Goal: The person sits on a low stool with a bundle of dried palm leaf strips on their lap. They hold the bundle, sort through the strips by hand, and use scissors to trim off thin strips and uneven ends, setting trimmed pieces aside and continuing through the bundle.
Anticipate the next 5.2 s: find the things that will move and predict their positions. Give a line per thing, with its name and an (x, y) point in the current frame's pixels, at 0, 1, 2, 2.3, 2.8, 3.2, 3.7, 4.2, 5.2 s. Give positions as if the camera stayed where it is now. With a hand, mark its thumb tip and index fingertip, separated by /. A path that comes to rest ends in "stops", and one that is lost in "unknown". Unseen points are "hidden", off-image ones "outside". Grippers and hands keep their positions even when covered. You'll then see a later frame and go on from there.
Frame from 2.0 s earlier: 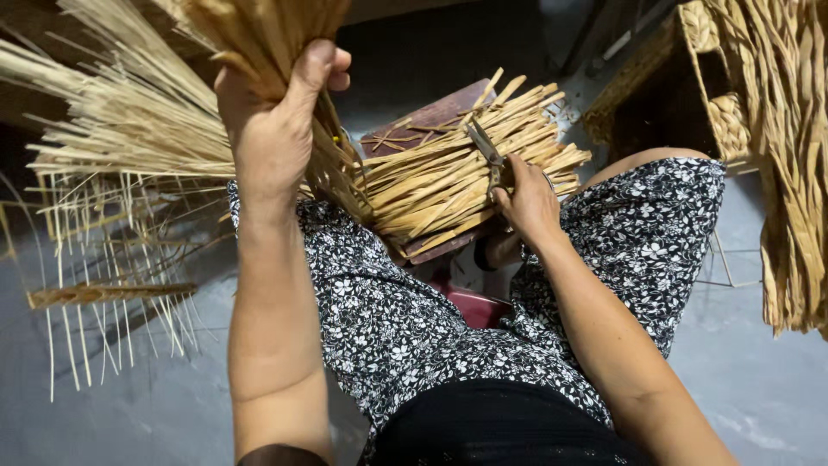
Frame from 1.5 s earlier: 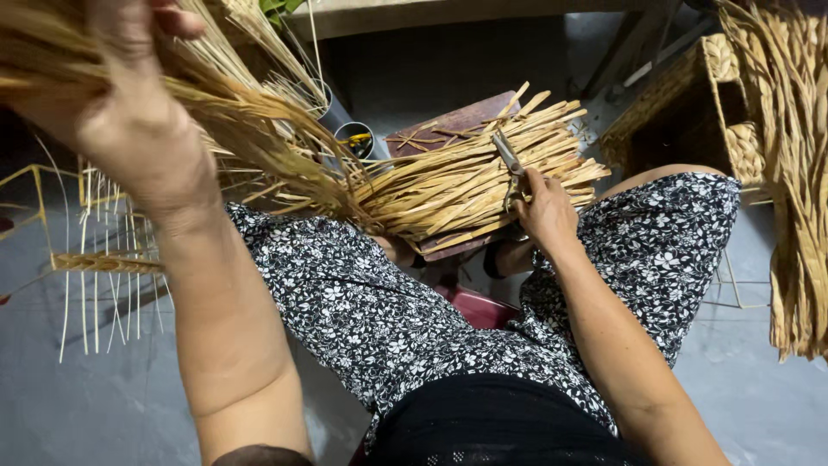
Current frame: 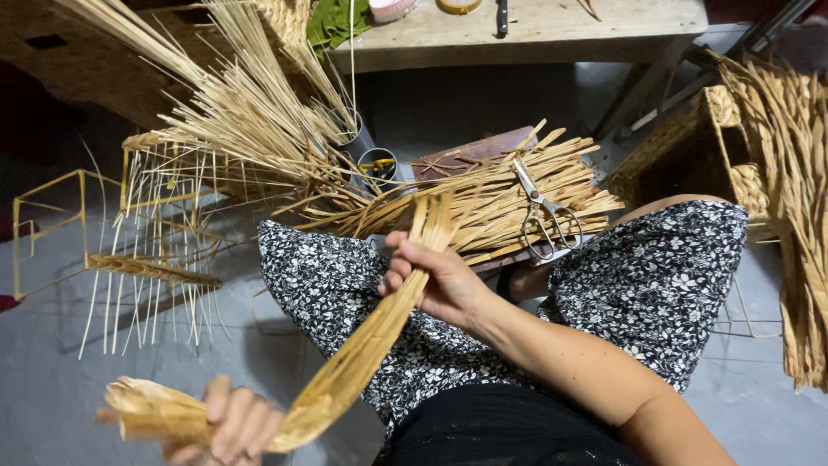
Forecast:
bundle of dried palm leaf strips: (375, 330) (442, 248) (405, 215) (395, 212) (389, 211) (392, 214) (400, 215) stops
metal scissors: (541, 210) (541, 210) (527, 184) (521, 183) (522, 198) (495, 241) (500, 247) (510, 217) (511, 227)
left hand: (154, 442)/(212, 416) (307, 307)/(295, 274) (409, 220)/(422, 220) (394, 217)/(404, 226) (401, 222)/(407, 221) (406, 224)/(413, 223) (403, 222)/(421, 230) (397, 225)/(418, 237) (404, 222)/(414, 238)
right hand: (405, 243)/(391, 243) (409, 250)/(405, 260) (534, 211)/(545, 193) (530, 214)/(540, 187) (519, 221)/(522, 194) (503, 283)/(496, 247) (500, 280)/(495, 253) (511, 255)/(504, 223) (505, 263)/(505, 230)

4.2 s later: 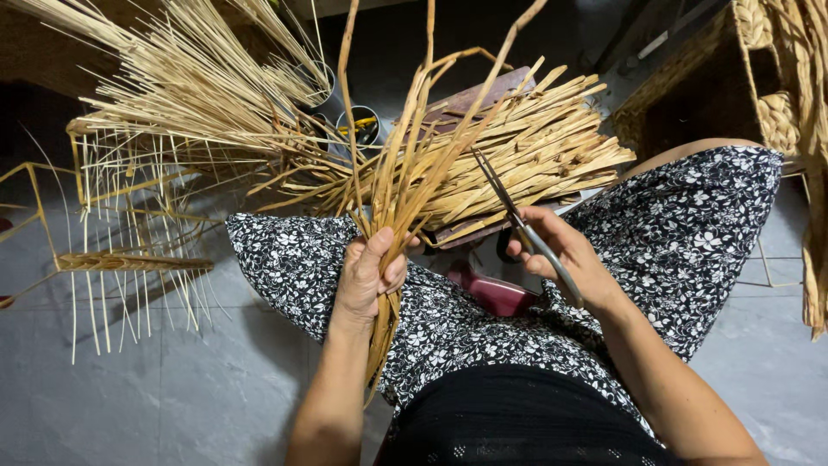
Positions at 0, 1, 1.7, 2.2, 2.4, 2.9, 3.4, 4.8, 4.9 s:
bundle of dried palm leaf strips: (388, 220) (388, 219) (391, 225) (396, 230) (400, 234) (401, 237) (386, 239) (397, 226) (402, 233)
metal scissors: (524, 228) (524, 234) (527, 241) (527, 248) (528, 250) (523, 249) (561, 225) (580, 204) (577, 212)
left hand: (383, 231)/(410, 241) (390, 227)/(404, 245) (408, 237)/(413, 241) (415, 245)/(417, 244) (421, 252)/(420, 253) (422, 256)/(421, 256) (395, 254)/(399, 249) (394, 233)/(410, 245) (390, 225)/(411, 217)
right hand: (525, 265)/(513, 217) (516, 267)/(514, 224) (518, 275)/(515, 228) (519, 283)/(514, 235) (516, 281)/(513, 235) (513, 280)/(508, 241) (553, 255)/(534, 232) (570, 209)/(552, 207) (562, 229)/(548, 216)

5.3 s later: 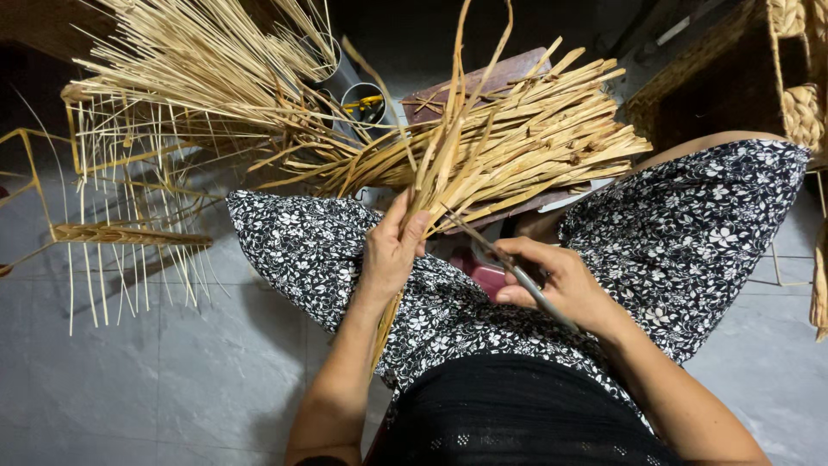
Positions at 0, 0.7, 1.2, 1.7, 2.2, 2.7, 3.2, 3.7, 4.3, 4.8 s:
bundle of dried palm leaf strips: (424, 207) (433, 209) (433, 210) (444, 218) (444, 217) (447, 218) (432, 220) (441, 225) (441, 224) (454, 237)
metal scissors: (514, 269) (508, 265) (512, 263) (521, 259) (540, 226) (562, 224) (556, 235) (538, 239) (559, 236) (557, 214)
left hand: (426, 212)/(421, 183) (430, 220)/(428, 189) (427, 224)/(425, 188) (439, 229)/(447, 204) (442, 230)/(447, 197) (439, 231)/(443, 202) (428, 226)/(433, 202) (439, 236)/(444, 209) (436, 234)/(442, 210) (449, 250)/(458, 224)
right hand: (499, 301)/(496, 251) (492, 295)/(485, 253) (497, 288)/(490, 254) (501, 283)/(494, 250) (515, 256)/(530, 209) (537, 251)/(543, 211) (531, 259)/(540, 216) (518, 268)/(534, 215) (535, 259)/(537, 214) (534, 240)/(543, 203)

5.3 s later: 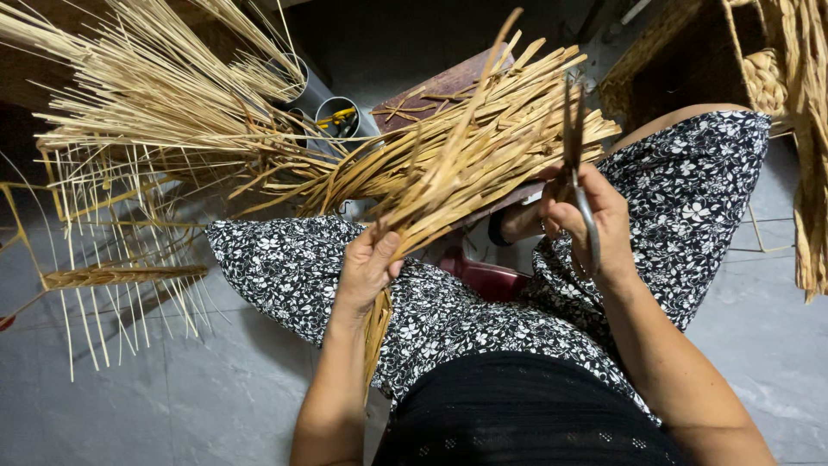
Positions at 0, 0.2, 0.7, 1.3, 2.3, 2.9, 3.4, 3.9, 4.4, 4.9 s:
bundle of dried palm leaf strips: (401, 227) (393, 225) (396, 229) (393, 230) (394, 231) (370, 233) (375, 233) (377, 234) (368, 232) (377, 235)
metal scissors: (576, 181) (570, 196) (537, 200) (532, 217) (528, 207) (527, 236) (524, 232) (521, 222) (520, 222) (543, 197)
left hand: (395, 235)/(404, 221) (380, 229)/(392, 225) (387, 236)/(401, 232) (381, 234)/(396, 232) (382, 238)/(398, 238) (349, 234)/(376, 247) (355, 233)/(384, 232) (361, 236)/(381, 237) (346, 234)/(375, 239) (353, 235)/(376, 252)
right hand: (550, 205)/(544, 177) (547, 216)/(539, 188) (525, 227)/(515, 201) (533, 235)/(513, 230) (520, 232)/(506, 217) (514, 258)/(511, 243) (505, 253)/(504, 234) (501, 246)/(500, 218) (516, 241)/(502, 234) (522, 214)/(524, 195)

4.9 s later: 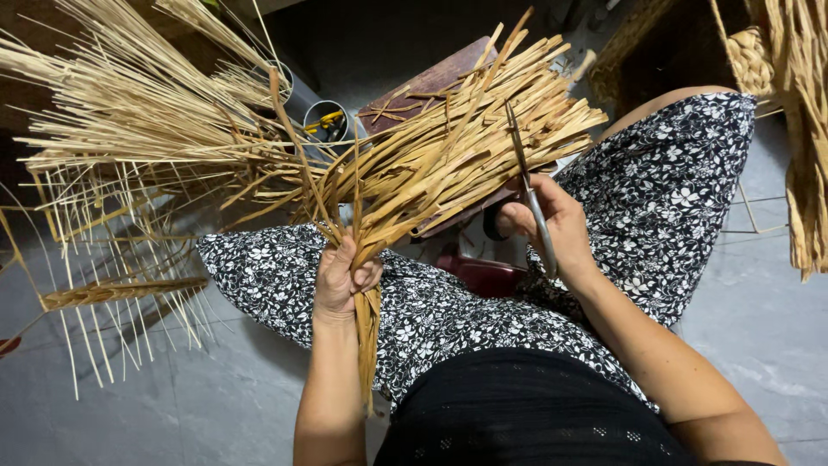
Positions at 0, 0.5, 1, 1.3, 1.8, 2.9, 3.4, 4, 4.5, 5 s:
bundle of dried palm leaf strips: (366, 237) (368, 238) (372, 241) (372, 240) (373, 238) (374, 237) (375, 239) (344, 227) stops
metal scissors: (529, 190) (532, 194) (533, 194) (540, 195) (541, 189) (549, 188) (554, 183) (582, 175) (526, 210) (523, 191)
left hand: (343, 238)/(366, 254) (349, 240)/(368, 244) (360, 244)/(374, 240) (358, 242)/(372, 241) (363, 244)/(376, 241) (366, 243)/(381, 238) (361, 244)/(376, 241) (316, 233)/(348, 235) (311, 231)/(347, 222) (320, 226)/(354, 227)
right hand: (509, 208)/(511, 189) (510, 211)/(512, 185) (513, 216)/(513, 185) (519, 213)/(517, 185) (510, 214)/(539, 166) (536, 209)/(528, 196) (535, 197)/(528, 176) (568, 186)/(557, 178) (513, 230)/(506, 210) (510, 202)/(502, 200)

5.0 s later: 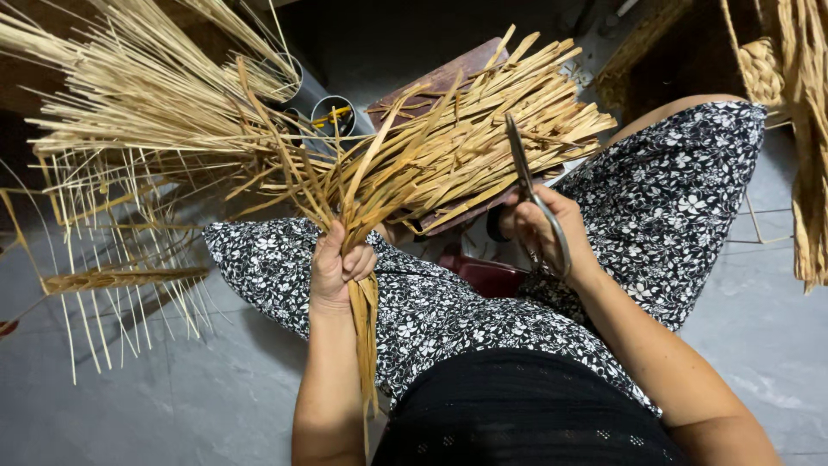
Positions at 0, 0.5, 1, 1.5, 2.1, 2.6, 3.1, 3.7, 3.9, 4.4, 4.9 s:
bundle of dried palm leaf strips: (352, 223) (349, 217) (442, 187) (434, 121) outside outside outside outside stops
metal scissors: (530, 195) (497, 135) (512, 143) (512, 143) (512, 143) (512, 143) (512, 143) (512, 143) (520, 125) (557, 120) (618, 80)
left hand: (328, 223)/(361, 225) (352, 222)/(367, 224) (478, 175)/(473, 171) outside outside outside (531, 23)/(530, 9) (480, 49)/(483, 48) (490, 80)/(487, 80) (490, 98)/(491, 95) (490, 95)/(484, 92)
right hand: (518, 206)/(509, 204) (496, 172)/(513, 130) (427, 319)/(401, 243) (463, 306)/(452, 285) outside outside outside (583, 125)/(591, 101) (528, 166)/(537, 129) (564, 130)/(572, 103) (607, 86)/(615, 72)

